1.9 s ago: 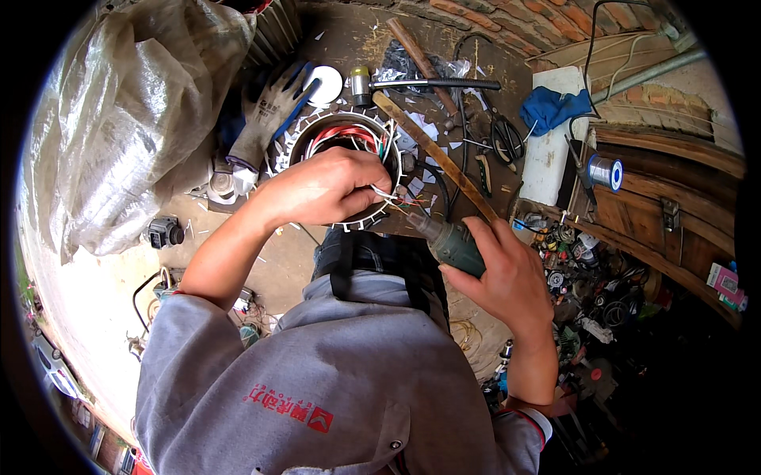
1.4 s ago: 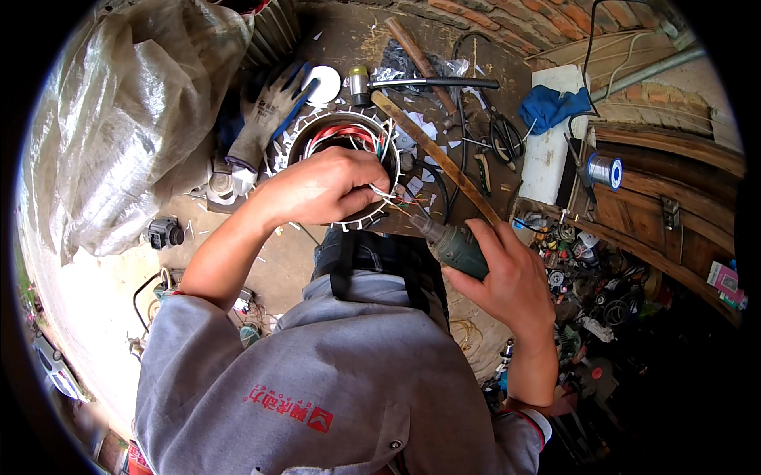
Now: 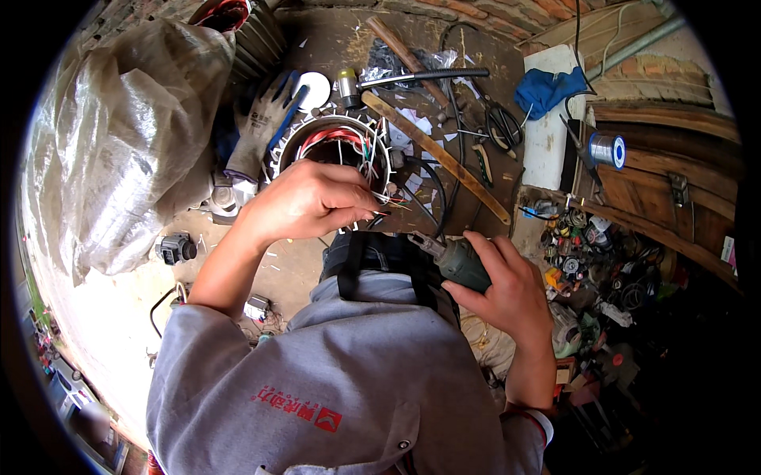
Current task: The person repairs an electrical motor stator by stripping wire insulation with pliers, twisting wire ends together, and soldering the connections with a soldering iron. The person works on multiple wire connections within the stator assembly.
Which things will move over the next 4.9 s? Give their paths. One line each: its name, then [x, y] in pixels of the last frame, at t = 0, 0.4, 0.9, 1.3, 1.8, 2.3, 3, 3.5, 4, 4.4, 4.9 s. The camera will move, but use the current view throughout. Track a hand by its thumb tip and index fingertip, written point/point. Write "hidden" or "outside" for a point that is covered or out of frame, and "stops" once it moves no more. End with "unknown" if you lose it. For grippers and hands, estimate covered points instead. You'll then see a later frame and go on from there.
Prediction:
green electric wire stripping tool: [461, 262] [459, 262] [452, 254] [444, 248] [437, 242] [435, 241] [433, 240] [433, 241] [435, 243] [437, 245] [442, 249]
right hand: [450, 285]/[469, 234] [449, 283]/[468, 232] [444, 277]/[463, 225] [437, 271]/[454, 219] [431, 266]/[448, 213] stops

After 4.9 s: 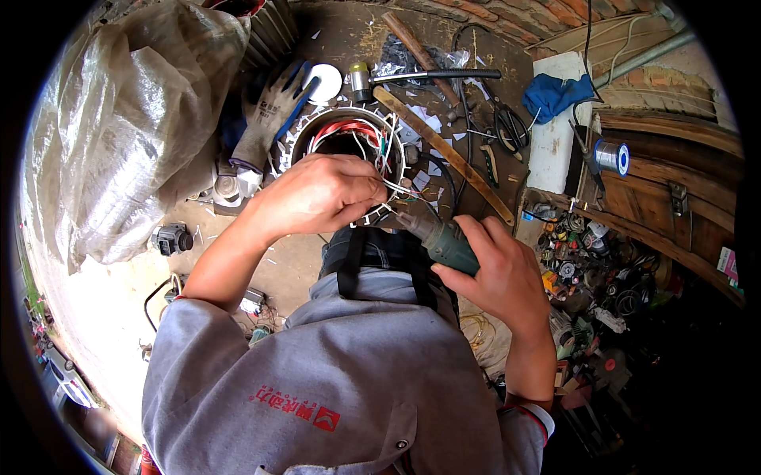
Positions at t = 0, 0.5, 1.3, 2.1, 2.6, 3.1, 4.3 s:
green electric wire stripping tool: [451, 247] [455, 251] [470, 258] [469, 260] [467, 259] [463, 258] [447, 238]
left hand: [369, 205]/[381, 195] [369, 203]/[379, 196] [368, 204]/[370, 195] [370, 203]/[372, 190] [349, 203]/[373, 198] [362, 197]/[382, 191] [366, 199]/[381, 194]
right hand: [442, 269]/[462, 219] [447, 273]/[467, 225] [459, 279]/[480, 227] [456, 280]/[479, 230] [454, 279]/[476, 229] [452, 280]/[473, 230] [440, 260]/[460, 209]

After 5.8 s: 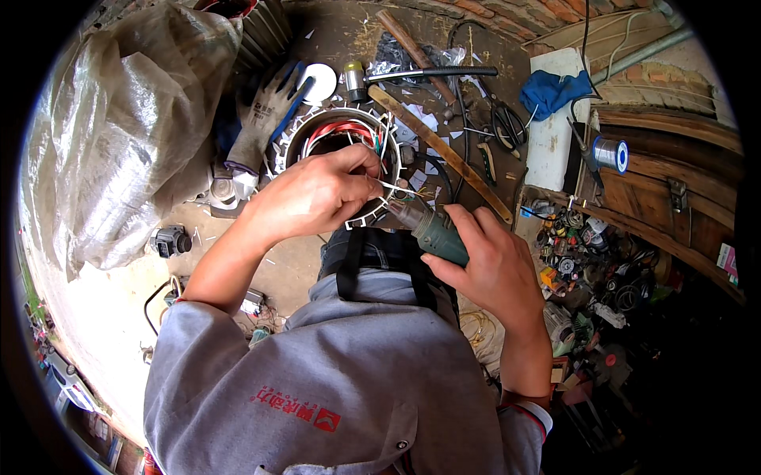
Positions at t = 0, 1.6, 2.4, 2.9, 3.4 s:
green electric wire stripping tool: hidden [446, 243] [454, 251] [464, 256] [466, 134]
left hand: [358, 201]/[380, 193] [360, 199]/[378, 193] [362, 198]/[377, 192] [361, 199]/[375, 193] [339, 194]/[353, 166]

